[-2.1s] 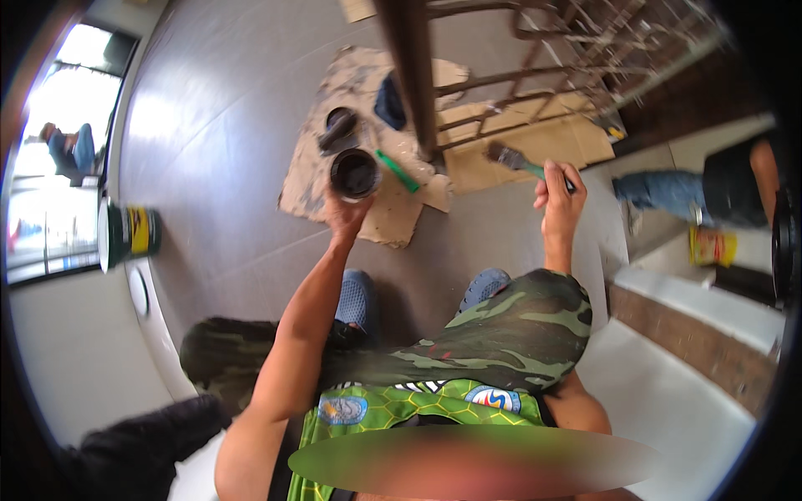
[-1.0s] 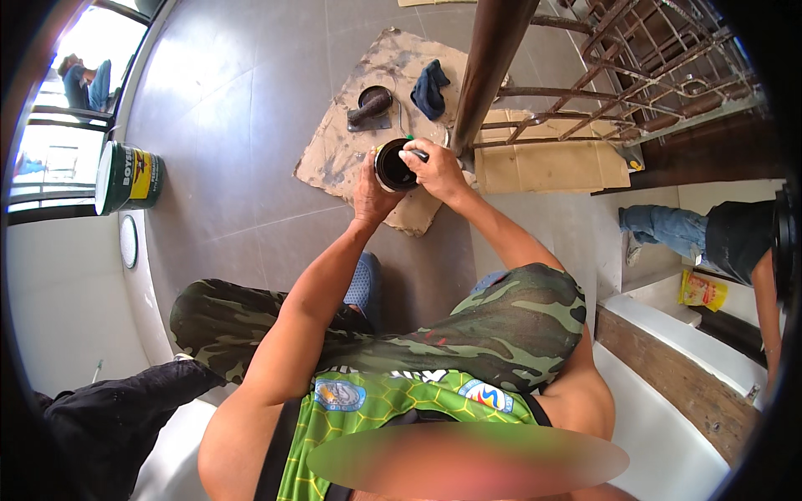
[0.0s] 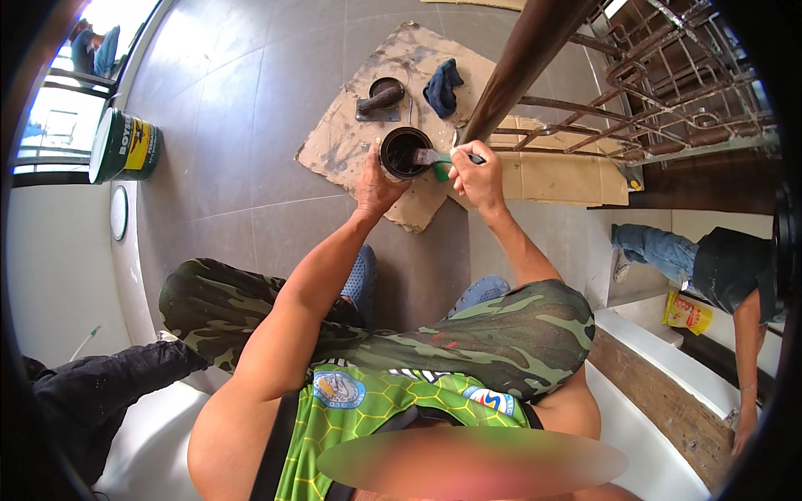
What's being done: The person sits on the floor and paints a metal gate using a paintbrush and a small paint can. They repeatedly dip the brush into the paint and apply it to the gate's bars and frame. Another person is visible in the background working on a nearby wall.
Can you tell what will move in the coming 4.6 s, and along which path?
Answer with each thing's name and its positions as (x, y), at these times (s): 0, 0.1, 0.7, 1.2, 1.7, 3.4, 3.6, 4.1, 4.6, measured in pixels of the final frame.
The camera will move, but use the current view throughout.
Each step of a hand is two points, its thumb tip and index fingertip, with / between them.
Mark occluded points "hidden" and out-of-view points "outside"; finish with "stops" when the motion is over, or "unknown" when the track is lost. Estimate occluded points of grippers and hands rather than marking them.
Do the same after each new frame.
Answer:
small open paint can: (406, 154) (408, 154) (403, 150) (405, 148) (401, 148) (354, 152) (359, 150) stops
green-handled paintbrush: (445, 158) (450, 160) (459, 158) (439, 170) (437, 169) (586, 182) (586, 178) (611, 185) (630, 179)
left hand: (411, 179)/(376, 140) (411, 179)/(376, 141) (413, 178)/(377, 139) (412, 176)/(376, 138) (411, 176)/(380, 138) (371, 166)/(341, 151) (376, 162)/(345, 148) stops
right hand: (458, 153)/(455, 158) (463, 152)/(460, 160) (474, 154)/(471, 159) (454, 185)/(448, 176) (449, 188)/(444, 176) (583, 192)/(583, 188) (584, 188)/(588, 182) (609, 196)/(610, 191) (637, 196)/(633, 192)

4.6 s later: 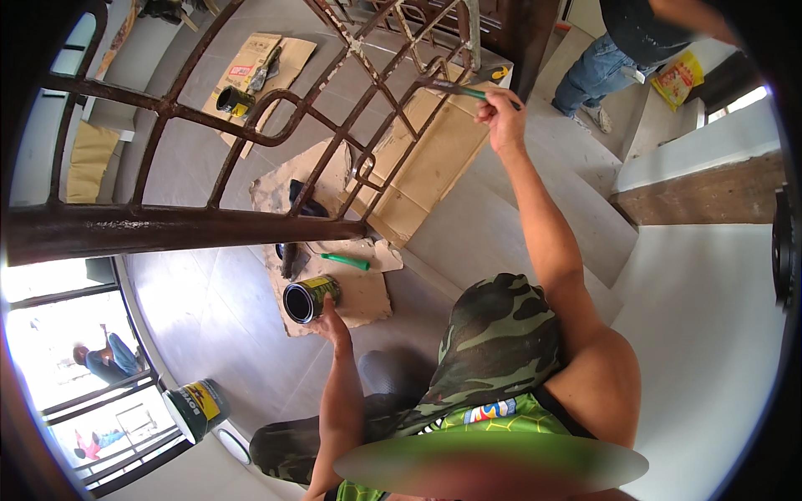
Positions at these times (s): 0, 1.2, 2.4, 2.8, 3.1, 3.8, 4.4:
green-handled paintbrush: (469, 91) (447, 127) (422, 50) (447, 60) (446, 54) outside (338, 32)
right hand: (492, 94)/(485, 95) (455, 130)/(452, 125) (436, 57)/(425, 48) (492, 65)/(476, 56) (485, 55)/(472, 47) outside (326, 28)/(341, 26)

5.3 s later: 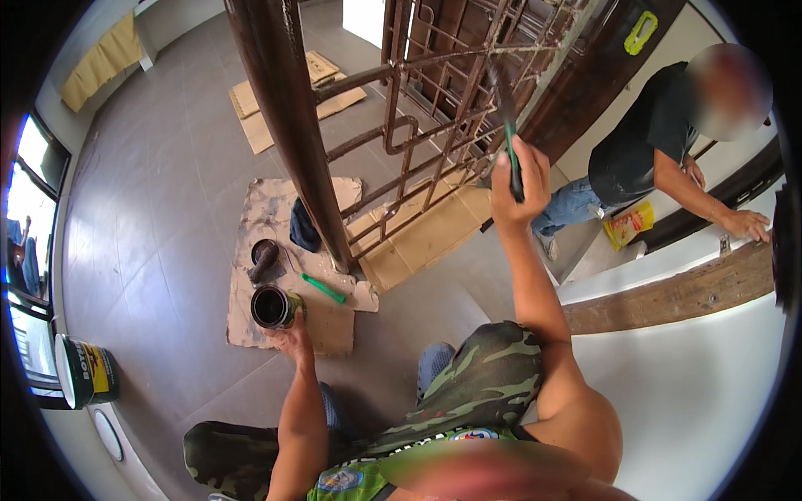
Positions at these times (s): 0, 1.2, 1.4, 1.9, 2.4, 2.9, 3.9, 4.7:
green-handled paintbrush: (509, 128) (477, 136) (489, 156) (516, 114) (529, 87) (488, 130) (463, 171) (451, 193)
right hand: (504, 158)/(512, 144) (467, 173)/(469, 154) (493, 162)/(500, 149) (533, 97)/(528, 109) (507, 80)/(521, 98) (485, 107)/(488, 124) (456, 186)/(463, 177) (443, 213)/(449, 204)

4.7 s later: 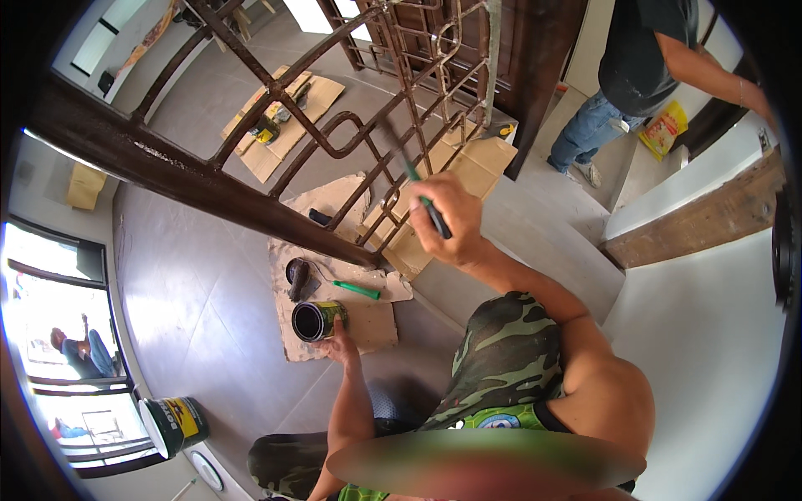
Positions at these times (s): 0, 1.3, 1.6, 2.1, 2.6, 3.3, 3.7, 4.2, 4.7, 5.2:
green-handled paintbrush: (412, 175) (504, 86) (475, 106) (445, 154) (472, 126) (468, 144) (475, 129) (489, 129) (478, 103) (487, 98)
right hand: (413, 198)/(412, 188) (507, 76)/(507, 83) (472, 108)/(475, 101) (444, 165)/(446, 156) (496, 114)/(490, 121) (490, 138)/(486, 145) (491, 139)/(486, 144) (500, 136)/(494, 137) (476, 101)/(483, 100) (485, 90)/(487, 96)

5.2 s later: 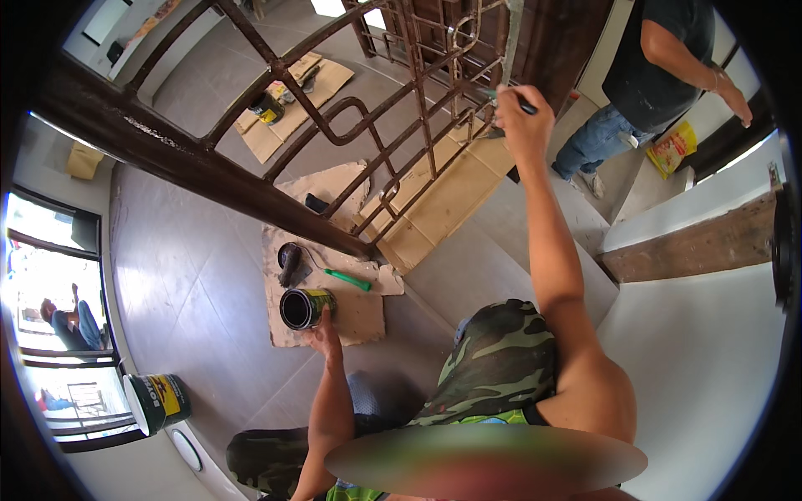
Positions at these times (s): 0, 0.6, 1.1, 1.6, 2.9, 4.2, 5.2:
small open paint can: (306, 308) (306, 308) (315, 302) (314, 303) (330, 294) (327, 291) (315, 298)
green-handled paintbrush: (500, 98) (497, 110) (441, 181) (456, 138) (323, 292) (338, 283) (362, 292)
left hand: (325, 307)/(302, 313) (324, 307)/(298, 313) (336, 305)/(302, 304) (335, 306)/(307, 303) (356, 301)/(314, 297) (351, 302)/(314, 296) (340, 308)/(308, 298)
right hand: (499, 89)/(500, 95) (518, 101)/(511, 110) (470, 166)/(468, 177) (492, 129)/(486, 138) (319, 302)/(319, 288) (344, 277)/(345, 277) (377, 298)/(367, 290)

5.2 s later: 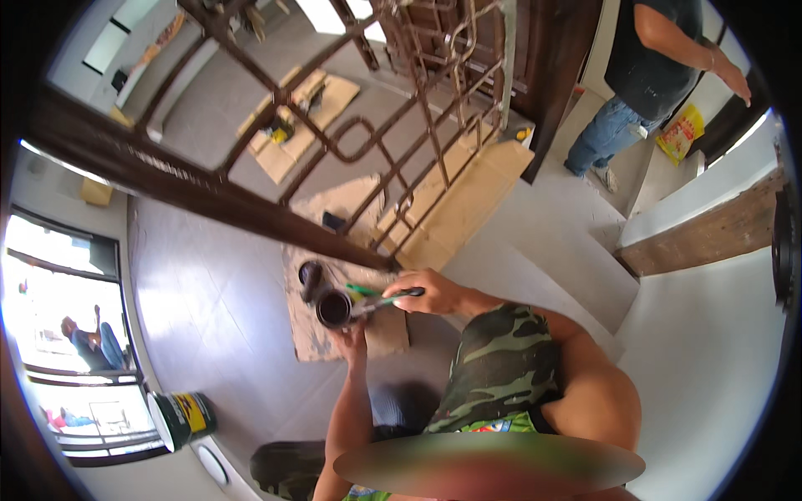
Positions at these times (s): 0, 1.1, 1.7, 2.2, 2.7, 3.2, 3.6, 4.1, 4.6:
green-handled paintbrush: (382, 301) (510, 3) (495, 3) outside outside outside (494, 8) outside outside
right hand: (398, 305)/(388, 298) (540, 2)/(526, 5) (503, 3)/outside outside outside outside outside outside outside

